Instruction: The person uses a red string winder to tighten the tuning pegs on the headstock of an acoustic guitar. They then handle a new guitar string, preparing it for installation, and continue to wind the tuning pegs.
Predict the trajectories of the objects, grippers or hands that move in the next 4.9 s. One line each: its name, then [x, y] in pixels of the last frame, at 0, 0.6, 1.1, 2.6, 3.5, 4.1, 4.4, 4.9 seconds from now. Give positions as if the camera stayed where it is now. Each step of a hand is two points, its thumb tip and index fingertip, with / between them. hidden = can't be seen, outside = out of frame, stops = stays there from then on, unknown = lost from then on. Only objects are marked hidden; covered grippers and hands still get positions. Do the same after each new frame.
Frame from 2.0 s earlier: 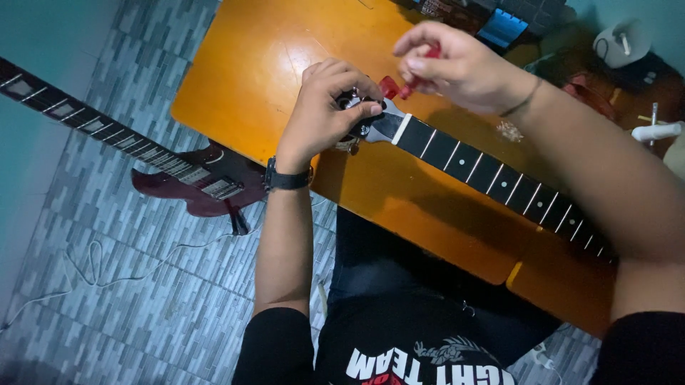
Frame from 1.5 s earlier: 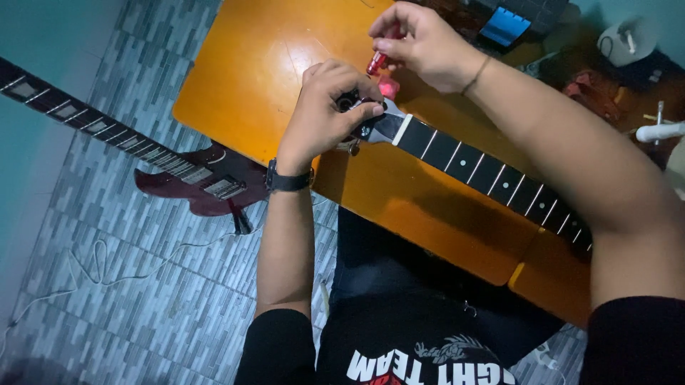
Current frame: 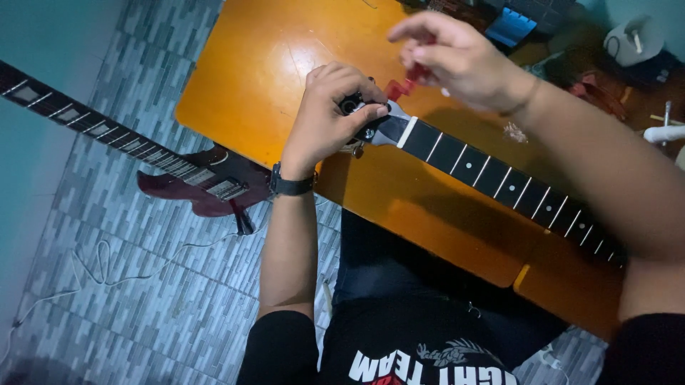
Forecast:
red string winder: [410, 79] [412, 89] [398, 73] [387, 71] [388, 62] [406, 57] [420, 69] [417, 70]
left hand: [387, 107]/[380, 104] [389, 110]/[381, 103] [387, 109]/[380, 103] [367, 85]/[359, 90] stops
right hand: [413, 54]/[390, 36] [427, 57]/[406, 49] [402, 46]/[387, 34] [391, 38]/[377, 36] [406, 15]/[389, 41] [426, 22]/[409, 23] [440, 35]/[418, 32] [432, 33]/[409, 28]

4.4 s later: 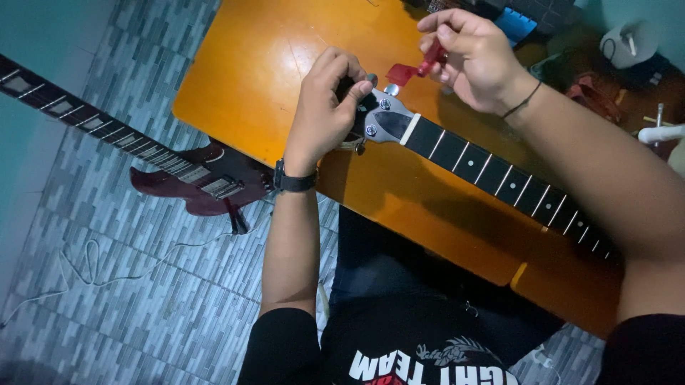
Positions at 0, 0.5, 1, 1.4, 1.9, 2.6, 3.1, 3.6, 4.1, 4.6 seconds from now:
red string winder: [422, 66] [420, 67] [401, 66] [417, 79] [415, 77] [416, 82] [419, 82] [397, 62] [406, 70] [415, 74]
left hand: [368, 81]/[359, 86] [371, 80]/[362, 85] [371, 81]/[361, 88] [368, 81]/[361, 86] [369, 81]/[362, 85] [371, 80]/[365, 85] [383, 81]/[379, 84] [388, 78]/[381, 82] [384, 80]/[382, 82] [391, 81]/[389, 83]
right hand: [442, 32]/[421, 29] [435, 30]/[413, 24] [403, 42]/[393, 36] [427, 48]/[406, 47] [421, 46]/[401, 43] [421, 56]/[408, 61] [428, 51]/[410, 52] [416, 33]/[402, 32] [416, 38]/[394, 36] [415, 40]/[401, 39]

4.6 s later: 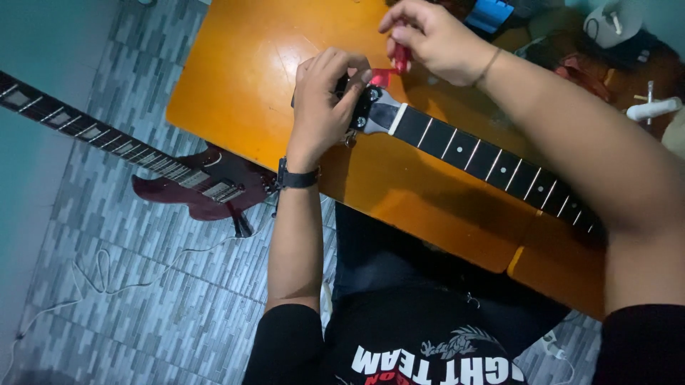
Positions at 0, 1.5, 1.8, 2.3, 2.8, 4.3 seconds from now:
red string winder: [396, 64] [457, 74] stops
right hand: [394, 31]/[380, 31] [442, 109]/[427, 110] [442, 65]/[426, 43] [437, 113]/[418, 105] [439, 120]/[423, 108] [430, 82]/[418, 78]

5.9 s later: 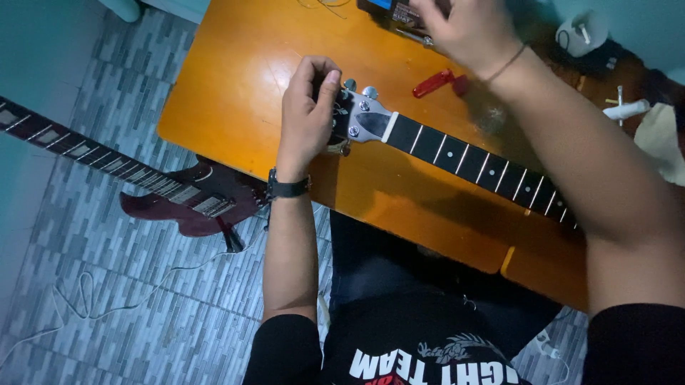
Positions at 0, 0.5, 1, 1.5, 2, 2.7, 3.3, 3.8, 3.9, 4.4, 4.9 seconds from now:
acoustic guitar: [514, 183] [514, 183] [514, 183] [514, 183] [525, 171] [526, 169] [544, 176] [542, 190] [539, 191] [541, 201] [554, 209]
new guitar string: hidden hidden hidden [517, 227] [541, 273] [545, 266] [499, 173] [498, 159] [496, 158] [497, 160] [564, 228]
roll of tape: hidden hidden hidden [330, 145] [330, 145] [330, 145] [311, 145] [317, 151] [322, 155] [328, 153] [340, 161]
left hand: [335, 73]/[337, 77] [340, 77]/[338, 82] [340, 76]/[336, 80] [503, 235]/[499, 199] [449, 154]/[438, 147] [439, 157]/[425, 149] [329, 158]/[262, 143] [336, 152]/[263, 137] [339, 153]/[262, 134] [335, 162]/[268, 134] [353, 201]/[317, 192]

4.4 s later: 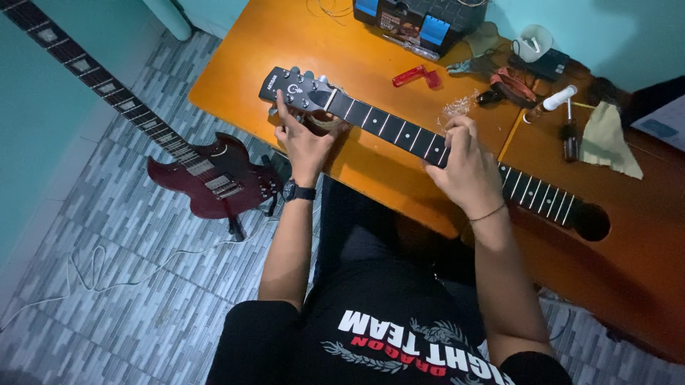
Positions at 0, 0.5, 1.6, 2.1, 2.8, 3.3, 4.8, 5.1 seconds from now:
new guitar string: [453, 118] [493, 155] [499, 248] [520, 256] [517, 245] [515, 239] [490, 245] [484, 242]
left hand: [330, 132]/[277, 96] [337, 148]/[308, 135] [491, 226]/[503, 227] [510, 258]/[525, 233] [507, 257]/[511, 220] [508, 245]/[517, 242] [484, 244]/[492, 236] [473, 219]/[481, 223]
right hand: [430, 166]/[447, 145] [506, 168]/[489, 170] [524, 250]/[516, 243] [569, 273]/[534, 233] [544, 244]/[532, 243] [539, 249]/[521, 242] [507, 241]/[505, 234] [493, 238]/[494, 231]

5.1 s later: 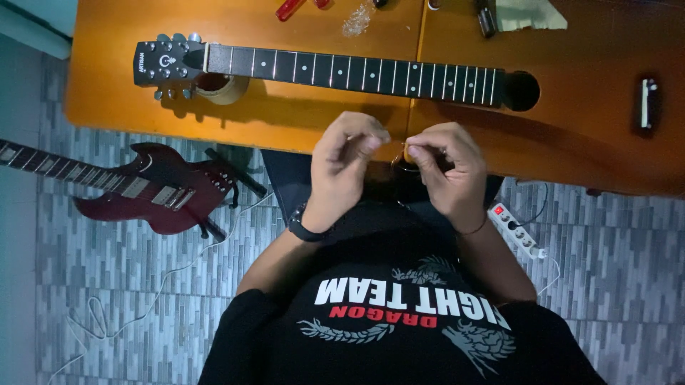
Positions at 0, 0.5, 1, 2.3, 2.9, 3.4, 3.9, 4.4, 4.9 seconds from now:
new guitar string: [401, 155] [403, 137] [395, 134] [428, 87] [452, 53] outside outside outside outside
left hand: [377, 136]/[385, 137] [380, 130]/[376, 105] [363, 115]/[370, 112] [194, 75]/[212, 104] [236, 60]/[244, 55] outside outside outside outside
right hand: [414, 147]/[412, 140] [420, 143]/[421, 129] [440, 134]/[425, 134] [625, 128]/[641, 108] [611, 114]/[629, 94] outside unknown

